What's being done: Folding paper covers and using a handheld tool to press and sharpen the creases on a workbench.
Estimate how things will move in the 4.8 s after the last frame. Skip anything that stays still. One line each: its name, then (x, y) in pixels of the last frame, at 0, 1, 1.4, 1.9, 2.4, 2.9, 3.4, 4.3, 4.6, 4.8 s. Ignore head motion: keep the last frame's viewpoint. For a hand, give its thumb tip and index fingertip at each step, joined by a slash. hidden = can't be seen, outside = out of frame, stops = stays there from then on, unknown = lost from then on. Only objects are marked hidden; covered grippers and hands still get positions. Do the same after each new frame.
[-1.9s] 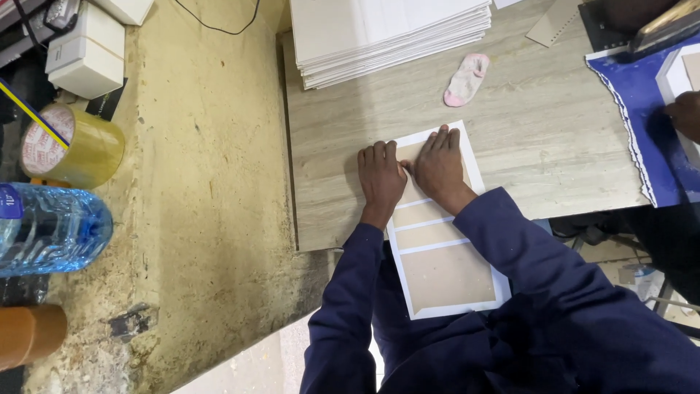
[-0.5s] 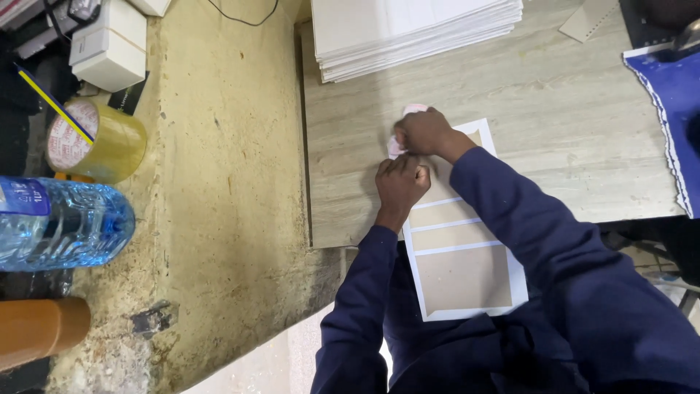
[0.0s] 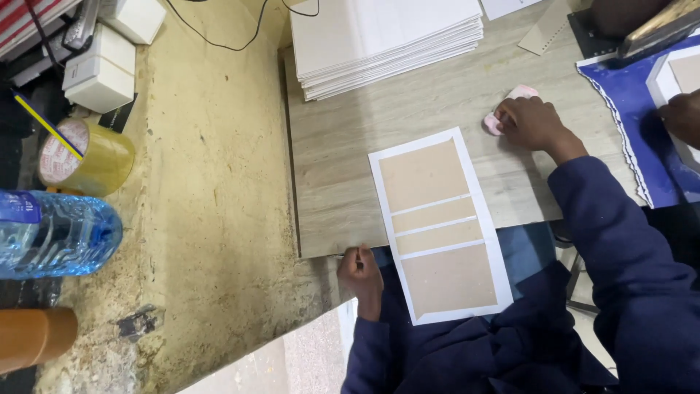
white paper-wrapped cardboard cover: (437, 225) (435, 68) (420, 160) (427, 152) stops
small pink and white sock: (506, 112) (532, 100) (526, 97) (456, 144) (438, 91) (502, 78) (461, 115) (410, 135) (404, 104) (416, 149)
left hand: (361, 247)/(369, 262) (414, 164)/(431, 128) (394, 173)/(373, 149) (390, 157)/(364, 142) (379, 160)/(365, 142) (370, 161)/(362, 144) stops
right hand: (500, 125)/(501, 118) (530, 108)/(534, 114) (520, 113)/(526, 108) (456, 181)/(451, 172) (415, 119)/(412, 119) (478, 92)/(487, 96) (445, 143)/(453, 141) (420, 157)/(417, 157) (404, 125)/(405, 125) (420, 176)/(419, 175)

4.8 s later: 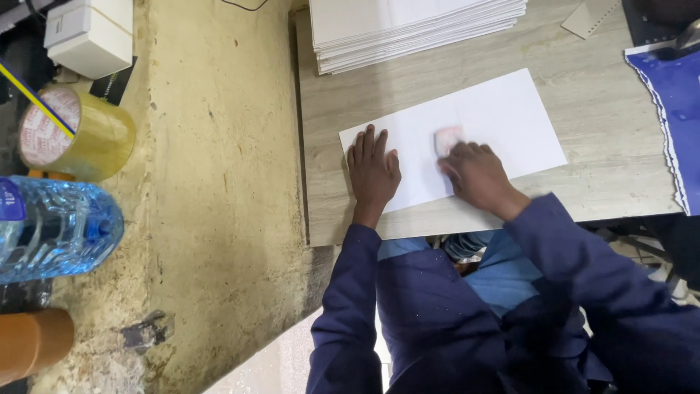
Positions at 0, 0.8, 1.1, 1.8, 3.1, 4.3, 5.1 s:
small pink and white sock: (448, 143) (430, 142) (425, 142) (493, 152) (486, 158) (440, 149) (527, 83)
left hand: (394, 153)/(385, 133) (384, 152)/(383, 132) (386, 154)/(380, 131) (388, 156)/(377, 132) (374, 153)/(371, 135) (354, 148)/(359, 135) (350, 151)/(359, 136)
right hand: (446, 171)/(443, 169) (434, 173)/(428, 167) (436, 171)/(425, 167) (498, 180)/(492, 180) (459, 177)/(470, 175) (415, 162)/(422, 165) (496, 86)/(501, 89)

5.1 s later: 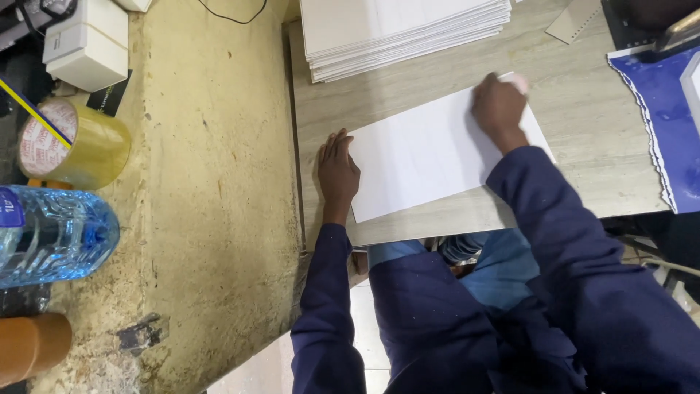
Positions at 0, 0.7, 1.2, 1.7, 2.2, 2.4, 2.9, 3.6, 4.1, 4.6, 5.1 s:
small pink and white sock: (514, 84) (545, 90) (372, 195) (414, 186) (522, 133) (456, 139) (483, 116) (403, 161) (481, 126) (454, 142) (431, 87)
right hand: (485, 88)/(490, 91) (512, 92)/(521, 93) (362, 218)/(362, 216) (397, 208)/(401, 207) (490, 144)/(499, 142) (432, 155)/(437, 150) (454, 127)/(461, 126) (379, 175)/(385, 175) (464, 151)/(461, 152) (440, 169)/(439, 170) (409, 109)/(411, 110)

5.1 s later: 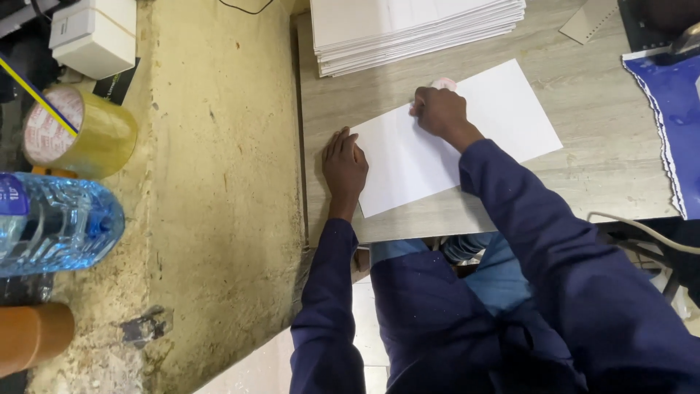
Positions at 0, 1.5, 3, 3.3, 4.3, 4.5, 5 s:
small pink and white sock: (442, 86) (412, 161) (482, 160) (388, 183) (496, 113) (450, 109) (500, 112)
left hand: (353, 144)/(356, 136) (362, 152)/(357, 138) (369, 155)/(361, 140) (394, 194)/(390, 175) (372, 166)/(356, 145) (368, 164)/(358, 144) (361, 165)/(356, 144)
right hand: (418, 108)/(420, 109) (397, 185)/(391, 173) (449, 178)/(457, 175) (381, 185)/(377, 194) (498, 123)/(499, 115) (446, 122)/(457, 109) (455, 85)/(466, 71)

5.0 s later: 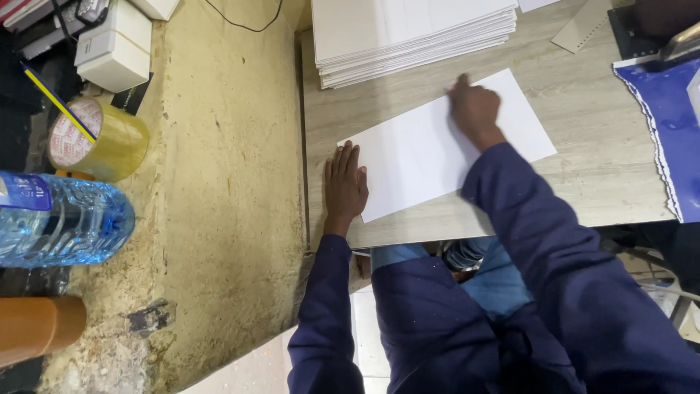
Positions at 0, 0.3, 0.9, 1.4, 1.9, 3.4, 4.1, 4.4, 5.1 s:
small pink and white sock: (498, 116) (529, 118) (415, 168) hidden hidden hidden (527, 97) (481, 146) (508, 90)
right hand: (454, 91)/(464, 77) (534, 115)/(545, 117) (415, 173)/(420, 165) (429, 109)/(433, 100) (455, 89)/(463, 73) (438, 116)/(443, 108) (530, 94)/(541, 102) (475, 155)/(480, 149) (508, 89)/(521, 89)

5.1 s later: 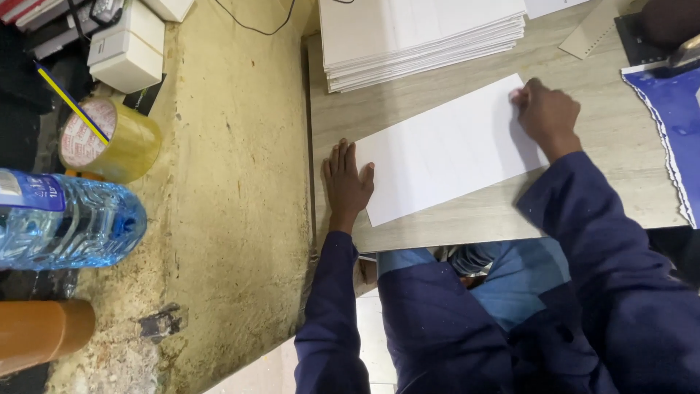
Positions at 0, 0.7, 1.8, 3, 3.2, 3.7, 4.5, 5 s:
white paper-wrapped cardboard cover: (452, 150) (450, 150) (454, 152) (452, 155) (454, 156) (474, 225) outside (419, 2)
small pink and white sock: (515, 96) (395, 201) (497, 155) (384, 178) (371, 171) (364, 193) (377, 205) (377, 202)
left hand: (373, 166)/(353, 146) (369, 162)/(352, 147) (370, 164)/(354, 148) (378, 173)/(373, 172) (354, 166)/(354, 167) (345, 166)/(347, 165) (368, 169)/(369, 173) (367, 166)/(368, 171)
right hand: (515, 95)/(527, 95) (397, 212)/(394, 208) (496, 156)/(509, 160) (399, 201)/(401, 171) (401, 241)/(406, 197) (453, 282)/(425, 264) outside/(524, 3) (458, 18)/(480, 23)

